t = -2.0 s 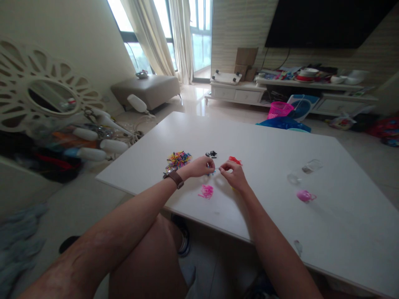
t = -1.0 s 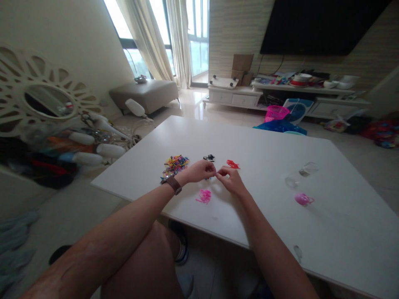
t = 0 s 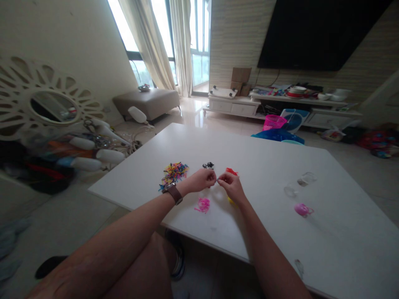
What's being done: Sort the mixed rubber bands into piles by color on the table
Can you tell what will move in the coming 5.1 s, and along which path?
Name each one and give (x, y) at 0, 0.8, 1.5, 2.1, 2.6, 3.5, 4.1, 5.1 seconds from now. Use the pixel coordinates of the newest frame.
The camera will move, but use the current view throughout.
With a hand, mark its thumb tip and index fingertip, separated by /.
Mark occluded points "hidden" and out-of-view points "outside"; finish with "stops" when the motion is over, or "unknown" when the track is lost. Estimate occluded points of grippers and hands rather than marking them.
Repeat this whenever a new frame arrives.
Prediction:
left hand: (215, 183)/(214, 184) (215, 177)/(217, 178) (211, 171)/(213, 172) (207, 170)/(209, 171) (204, 167)/(206, 168) (210, 180)/(210, 181) (207, 181)/(208, 181) (175, 184)/(174, 182)

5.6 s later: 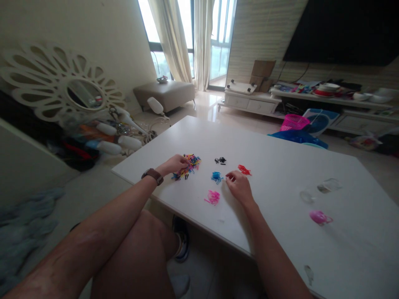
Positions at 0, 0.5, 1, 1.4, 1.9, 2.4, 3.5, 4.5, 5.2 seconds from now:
black rubber band: hidden hidden (217, 176) (222, 172) (215, 163) (220, 161) hidden hidden hidden
left hand: (190, 167)/(191, 169) (195, 170)/(198, 169) (216, 178)/(218, 176) (223, 176)/(224, 174) (216, 164)/(214, 164) (221, 164)/(219, 161) (190, 167)/(192, 165) (191, 167)/(190, 167) (192, 165)/(192, 164)
right hand: (228, 178)/(226, 179) (226, 179)/(224, 180) (218, 180)/(217, 178) (221, 177)/(220, 175) (221, 180)/(219, 182) (225, 177)/(224, 177) (230, 175)/(228, 176) stops

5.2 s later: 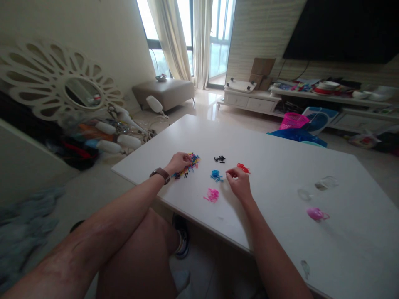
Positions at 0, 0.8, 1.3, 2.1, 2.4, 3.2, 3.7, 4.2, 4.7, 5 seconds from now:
yellow rubber band: hidden hidden (225, 170) (233, 169) (248, 175) (249, 192) hidden hidden hidden hidden
pink rubber band: hidden hidden hidden (224, 169) (221, 169) (217, 167) (217, 186) hidden hidden hidden
left hand: (192, 163)/(192, 163) (210, 165)/(210, 166) (223, 172)/(224, 173) (226, 172)/(224, 170) (222, 171)/(220, 170) (219, 170)/(219, 165) (213, 193)/(219, 188) (214, 173)/(215, 171) (184, 156)/(184, 153) (182, 167)/(184, 165)
right hand: (228, 174)/(226, 175) (226, 172)/(225, 171) (226, 170)/(227, 170) (236, 170)/(236, 169) (250, 174)/(250, 174) (251, 193)/(250, 193) (252, 191)/(250, 190) (254, 190)/(253, 191) (253, 188)/(252, 190) (253, 188)/(252, 186)

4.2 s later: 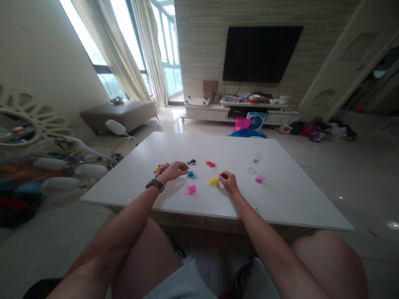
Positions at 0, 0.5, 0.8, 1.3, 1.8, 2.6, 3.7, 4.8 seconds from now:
left hand: (188, 173)/(189, 172) (159, 166)/(159, 165) (159, 177)/(161, 175) (165, 182)/(166, 180) (167, 176)/(166, 176) (188, 177)/(188, 175) (203, 178)/(203, 176) (194, 174)/(196, 172)
right hand: (220, 177)/(220, 178) (219, 176)/(219, 177) (219, 175)/(218, 175) (218, 176)/(218, 175) (218, 176)/(218, 176) (215, 179)/(214, 177) (209, 190)/(204, 180) (211, 183)/(210, 178)

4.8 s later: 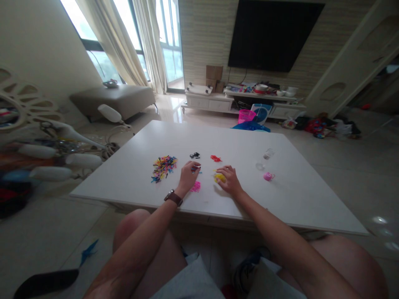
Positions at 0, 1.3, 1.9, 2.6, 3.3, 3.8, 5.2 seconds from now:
left hand: (199, 169)/(201, 167) (190, 157)/(189, 154) (183, 144)/(183, 142) (167, 172)/(170, 170) (169, 168)/(169, 167) (169, 170)/(170, 169) (168, 169)/(167, 171)
right hand: (217, 179)/(216, 174) (224, 169)/(224, 177) (225, 168)/(224, 177) (231, 166)/(226, 174) (230, 167)/(226, 175) (228, 167)/(225, 175) (226, 168)/(225, 176)

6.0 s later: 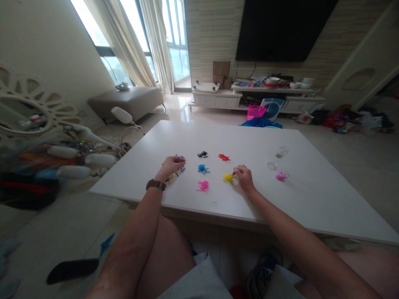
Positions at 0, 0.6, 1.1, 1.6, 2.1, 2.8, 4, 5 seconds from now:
left hand: (187, 162)/(186, 163) (220, 177)/(220, 178) (220, 177)/(221, 179) (221, 178)/(221, 177) (222, 179)/(221, 177) (215, 172)/(217, 171) (222, 177)/(221, 178) (221, 179)/(221, 181)
right hand: (234, 168)/(234, 176) (226, 178)/(222, 172) (223, 179)/(222, 180) (223, 181)/(222, 180) (225, 180)/(221, 178) (232, 174)/(230, 173) (223, 180)/(221, 179) (227, 178)/(227, 182)

